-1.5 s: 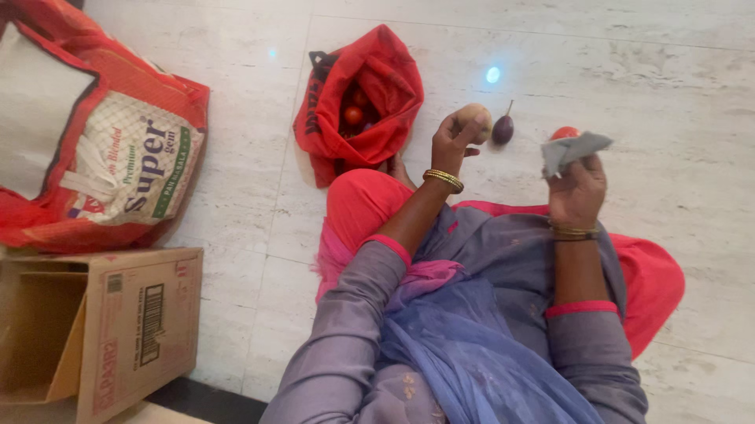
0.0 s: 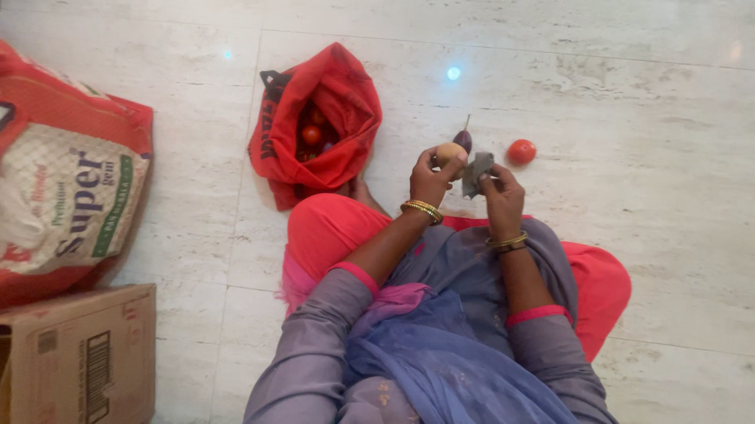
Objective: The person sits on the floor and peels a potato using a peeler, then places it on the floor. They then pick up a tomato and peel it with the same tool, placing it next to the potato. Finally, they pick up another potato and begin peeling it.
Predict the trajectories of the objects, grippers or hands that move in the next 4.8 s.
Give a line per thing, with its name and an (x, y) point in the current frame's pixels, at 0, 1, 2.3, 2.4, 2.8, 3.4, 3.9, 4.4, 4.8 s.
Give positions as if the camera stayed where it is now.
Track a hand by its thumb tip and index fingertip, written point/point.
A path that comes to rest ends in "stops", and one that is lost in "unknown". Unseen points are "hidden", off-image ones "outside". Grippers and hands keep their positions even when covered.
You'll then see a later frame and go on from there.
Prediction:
light brown potato: (451, 157) (458, 161) (476, 178) (480, 182) (458, 165) (467, 166) (466, 163) (468, 166) (484, 181)
small grey cloth: (477, 173) (477, 175) (497, 176) (499, 174) (476, 180) (486, 176) (487, 177) (489, 174) (505, 173)
left hand: (461, 156)/(444, 150) (472, 165)/(453, 153) (487, 187)/(476, 166) (489, 190)/(482, 168) (469, 159)/(458, 153) (480, 178)/(462, 152) (480, 173)/(461, 150) (484, 179)/(464, 154) (495, 199)/(484, 165)
right hand: (482, 176)/(483, 165) (483, 179)/(480, 168) (498, 178)/(494, 166) (501, 176)/(497, 165) (481, 182)/(476, 173) (490, 178)/(485, 170) stops

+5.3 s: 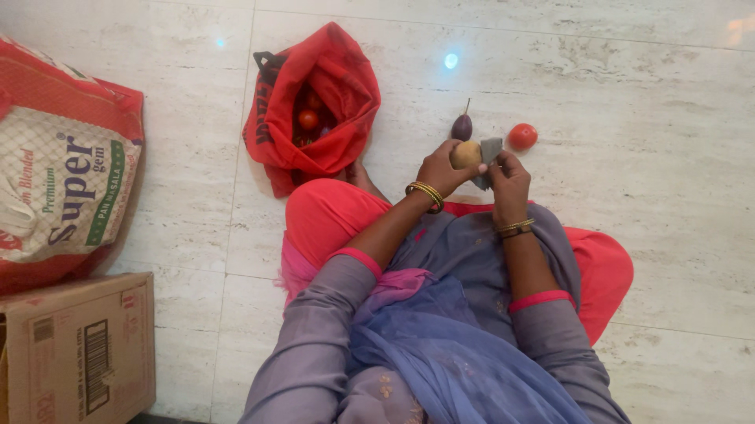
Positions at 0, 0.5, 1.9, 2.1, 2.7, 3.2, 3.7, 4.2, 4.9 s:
light brown potato: (466, 155) (455, 143) (471, 155) (475, 159) (477, 164) (478, 170) (460, 155) (459, 155) (466, 167)
small grey cloth: (488, 159) (474, 164) (490, 167) (494, 167) (500, 154) (499, 153) (476, 160) (474, 158) (483, 167)
left hand: (485, 168)/(462, 144) (471, 149)/(449, 134) (485, 166)/(476, 135) (485, 171)/(479, 140) (487, 174)/(480, 144) (485, 187)/(486, 154) (470, 168)/(461, 139) (469, 168)/(461, 139) (475, 181)/(470, 152)

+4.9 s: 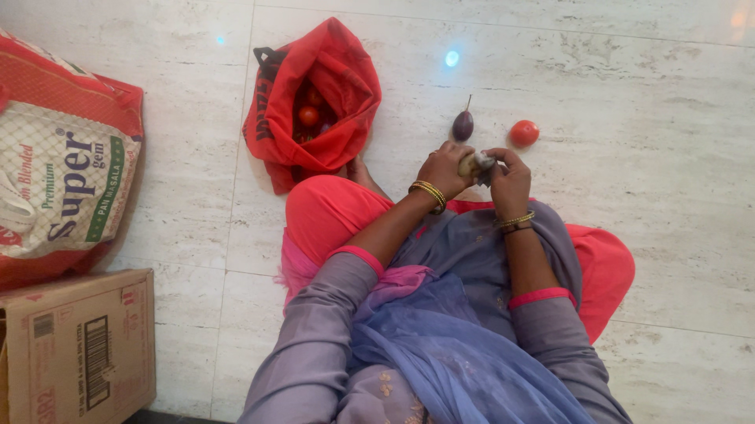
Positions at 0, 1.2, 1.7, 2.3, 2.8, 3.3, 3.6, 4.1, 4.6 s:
left hand: (477, 180)/(472, 150) (479, 178)/(475, 147) (477, 178)/(473, 149) (480, 175)/(474, 144) (474, 169)/(463, 139) (481, 174)/(476, 135) (473, 173)/(465, 143) (472, 165)/(462, 137) (473, 166)/(466, 144)
right hand: (492, 162)/(486, 154) (491, 155)/(491, 144) (484, 156)/(481, 147) (494, 152)/(484, 144) (476, 158)/(474, 147) (500, 150)/(488, 145) (472, 163)/(474, 151) (493, 151)/(479, 151) (473, 162)/(474, 150)

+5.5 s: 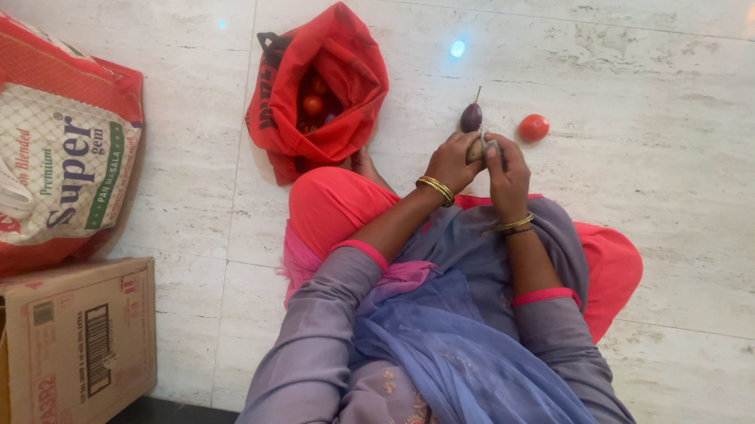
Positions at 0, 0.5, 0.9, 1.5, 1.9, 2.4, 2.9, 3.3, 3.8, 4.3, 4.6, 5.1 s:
light brown potato: (475, 151) (473, 149) (476, 157) (478, 151) (475, 144) (472, 152) (469, 136) (475, 153) (475, 140) (471, 147) (477, 142) (475, 148)
left hand: (489, 160)/(480, 133) (483, 166)/(475, 134) (486, 169)/(480, 142) (487, 165)/(480, 137) (482, 157)/(473, 129) (489, 164)/(474, 140) (486, 142)/(463, 122) (495, 164)/(472, 144) (491, 149)/(468, 124) (485, 158)/(474, 133) (489, 152)/(476, 123) (486, 158)/(479, 132)
right hand: (492, 147)/(488, 137) (496, 147)/(493, 137) (497, 149)/(492, 140) (497, 145)/(493, 138) (497, 141)/(491, 133) (485, 149)/(483, 138) (496, 142)/(481, 139) (491, 148)/(489, 140) (501, 144)/(486, 144) (488, 149)/(488, 138) (510, 142)/(494, 136) (490, 152)/(492, 139)

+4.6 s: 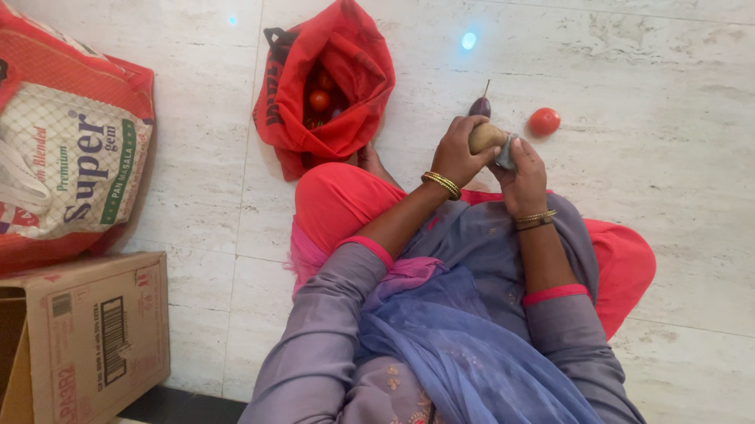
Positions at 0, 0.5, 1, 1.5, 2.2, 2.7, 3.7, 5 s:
left hand: (497, 150)/(485, 120) (494, 155)/(487, 129) (502, 143)/(492, 114) (489, 126)/(466, 114) (489, 139)/(473, 126) (485, 131)/(471, 119) (499, 148)/(493, 134) (504, 153)/(491, 138)
right hand: (519, 141)/(502, 133) (499, 150)/(501, 137) (526, 141)/(512, 130) (505, 149)/(501, 137) (501, 154)/(502, 138) (495, 159)/(497, 140) (510, 156)/(512, 139) (508, 157)/(511, 141)

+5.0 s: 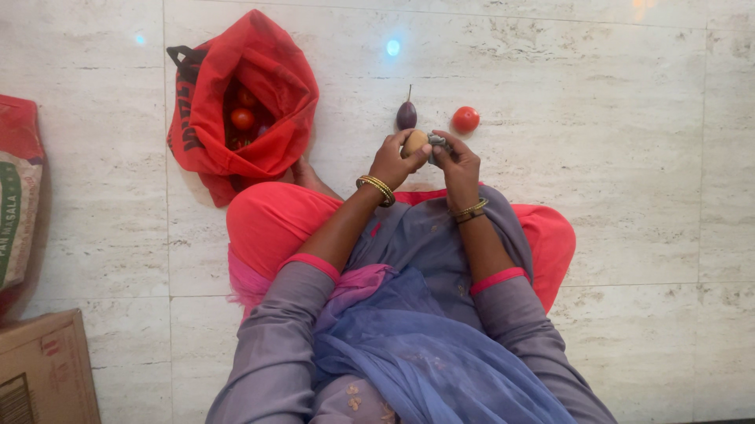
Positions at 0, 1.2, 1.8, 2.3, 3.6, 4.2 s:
light brown potato: (415, 145) (416, 147) (413, 155) (387, 122) (356, 101) (356, 101)
left hand: (430, 146)/(416, 132) (432, 155)/(416, 136) (428, 142)/(415, 146) (411, 125)/(381, 105) (265, 53)/(257, 60) (267, 111)/(234, 74)

